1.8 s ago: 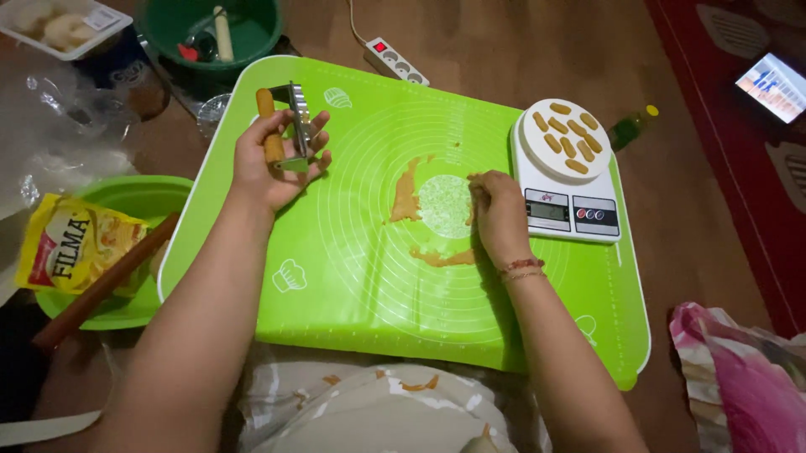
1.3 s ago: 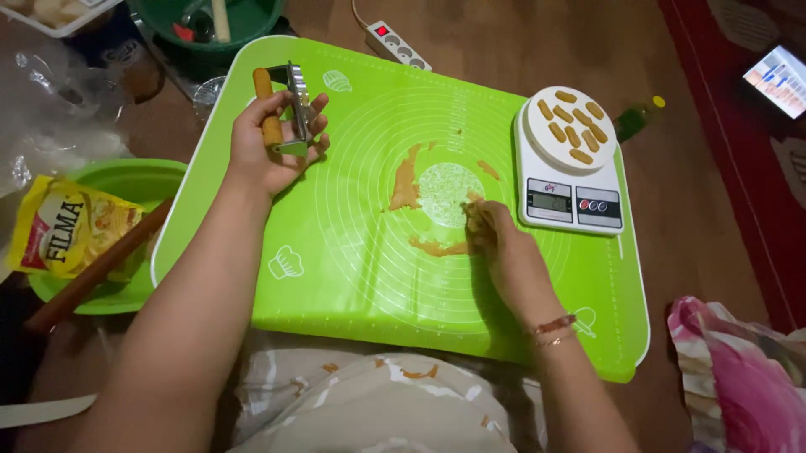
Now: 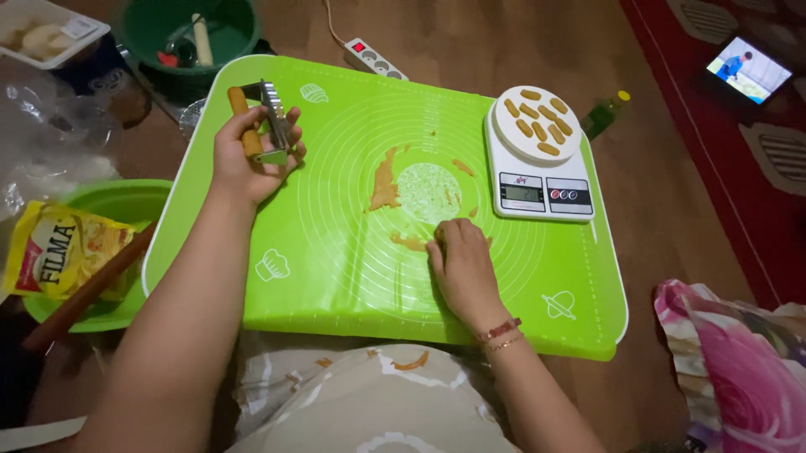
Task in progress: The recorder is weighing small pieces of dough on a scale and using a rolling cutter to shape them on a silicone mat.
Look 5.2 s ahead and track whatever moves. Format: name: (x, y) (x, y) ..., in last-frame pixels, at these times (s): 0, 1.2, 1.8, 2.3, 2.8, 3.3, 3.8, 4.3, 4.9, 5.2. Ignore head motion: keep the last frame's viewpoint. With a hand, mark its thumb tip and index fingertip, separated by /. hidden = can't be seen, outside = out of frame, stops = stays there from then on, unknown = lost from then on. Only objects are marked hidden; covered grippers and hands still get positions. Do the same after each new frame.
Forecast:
crinkle cutter with wooden handle: (261, 121) (264, 125) (269, 121) (277, 125) (288, 152) (278, 131) (287, 130) stops
orange-brown dough scraps: (441, 235) (433, 180) (404, 149) (398, 155) (400, 191) hidden hidden hidden (382, 191) (382, 191)
left hand: (255, 110)/(264, 109) (260, 112)/(273, 111) (264, 110)/(275, 110) (279, 118)/(279, 115) (298, 157)/(293, 149) (281, 119)/(295, 116) (288, 117)/(296, 117) stops
right hand: (426, 249)/(439, 238) (436, 177)/(439, 169) (408, 134)/(407, 139) (397, 156)/(402, 140) (402, 209)/(398, 179) (360, 205)/(372, 160) (360, 192)/(374, 151) (369, 189)/(379, 163) (374, 203)/(376, 176) (376, 202)/(377, 183)

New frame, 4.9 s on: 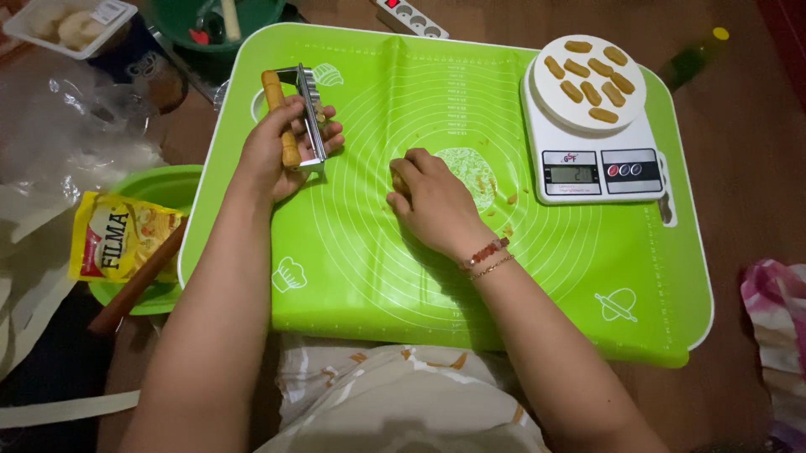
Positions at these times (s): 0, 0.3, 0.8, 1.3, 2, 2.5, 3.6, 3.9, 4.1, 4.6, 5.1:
crinkle cutter with wooden handle: (296, 117) (296, 116) (298, 116) (295, 116) (289, 120) (287, 124) (283, 127) (286, 122) (288, 123) (285, 112) (297, 118)
green silicone baking mat: (451, 191) (451, 191) (451, 191) (451, 191) (451, 191) (451, 191) (439, 193) (438, 191) (439, 184) (431, 183) (419, 198)
orange-brown dough scraps: (399, 184) (399, 183) (401, 178) (433, 195) (490, 225) hidden hidden hidden hidden hidden hidden
right hand: (391, 198)/(393, 165) (393, 197)/(394, 174) (399, 191)/(399, 171) (413, 208)/(421, 180) (494, 236)/(485, 217) (473, 207)/(477, 165) (488, 92)/(486, 73) (433, 78)/(430, 51) (398, 126)/(391, 96) (371, 168)/(355, 135) (367, 194)/(361, 173)

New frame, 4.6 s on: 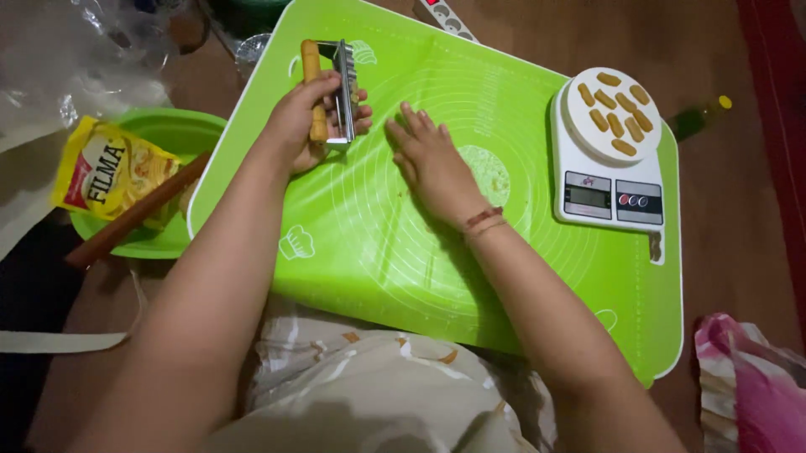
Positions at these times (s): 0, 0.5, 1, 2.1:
right hand: (397, 162)/(388, 128) (388, 185)/(384, 165) (448, 189)/(449, 158) (409, 224)/(399, 190)

